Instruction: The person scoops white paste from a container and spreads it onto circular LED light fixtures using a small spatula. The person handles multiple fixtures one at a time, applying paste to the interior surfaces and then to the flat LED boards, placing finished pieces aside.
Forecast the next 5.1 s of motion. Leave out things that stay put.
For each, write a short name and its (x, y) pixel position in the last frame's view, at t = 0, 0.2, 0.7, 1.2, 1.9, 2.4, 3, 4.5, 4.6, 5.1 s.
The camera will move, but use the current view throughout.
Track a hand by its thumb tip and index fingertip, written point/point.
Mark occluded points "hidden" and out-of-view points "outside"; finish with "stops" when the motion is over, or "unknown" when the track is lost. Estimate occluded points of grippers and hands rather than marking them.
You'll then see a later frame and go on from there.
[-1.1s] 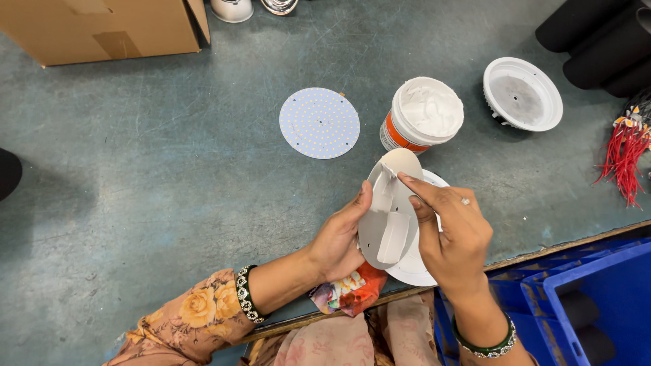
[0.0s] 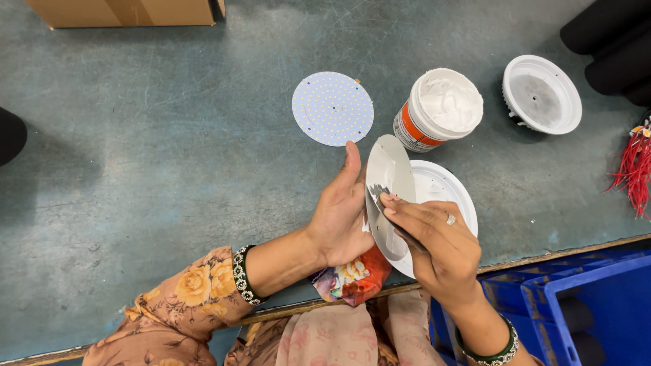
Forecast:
round metal LED board coated with white paste: (391, 197) (389, 197) (392, 197) (392, 193) (389, 184) (407, 189) (396, 181) (382, 178) (382, 177) (409, 199)
small metal spatula: (395, 218) (393, 221) (393, 228) (400, 236) (400, 272) (453, 212) (408, 196) (424, 264) (429, 267) (468, 186)
left hand: (344, 144)/(412, 158) (341, 144)/(410, 157) (341, 141)/(413, 159) (344, 139)/(412, 155) (340, 135)/(398, 141) (363, 151)/(415, 162) (356, 147)/(409, 155) (335, 129)/(391, 134) (333, 126)/(391, 133) (373, 168)/(422, 177)
right hand: (397, 223)/(391, 207) (398, 230)/(389, 215) (402, 238)/(390, 226) (412, 244)/(399, 232) (413, 281)/(400, 266) (464, 225)/(461, 212) (423, 206)/(416, 197) (433, 275)/(425, 263) (437, 277)/(431, 264) (470, 192)/(475, 178)

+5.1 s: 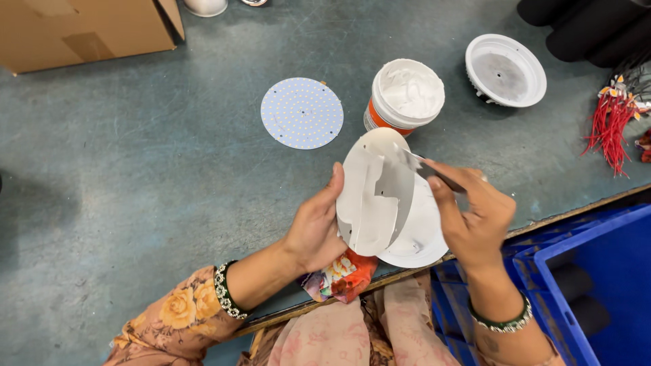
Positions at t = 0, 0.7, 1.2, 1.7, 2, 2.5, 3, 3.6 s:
round metal LED board coated with white paste: (375, 191) (369, 197) (364, 182) (354, 174) (353, 173) (359, 175) (356, 166) (359, 172)
small metal spatula: (427, 170) (390, 197) (433, 80) (406, 64) (404, 79) (445, 80) (383, 128) (389, 170)
left hand: (335, 166)/(385, 168) (328, 161)/(378, 164) (324, 144)/(372, 149) (311, 142)/(357, 140) (310, 141)/(358, 139) (316, 142)/(359, 142) (308, 136)/(354, 132) (303, 135)/(355, 134)
right hand: (429, 176)/(432, 162) (401, 211)/(390, 194) (438, 81)/(433, 74) (415, 63)/(409, 65) (407, 81)/(406, 84) (451, 83)/(448, 74) (406, 137)/(396, 122) (409, 185)/(391, 173)

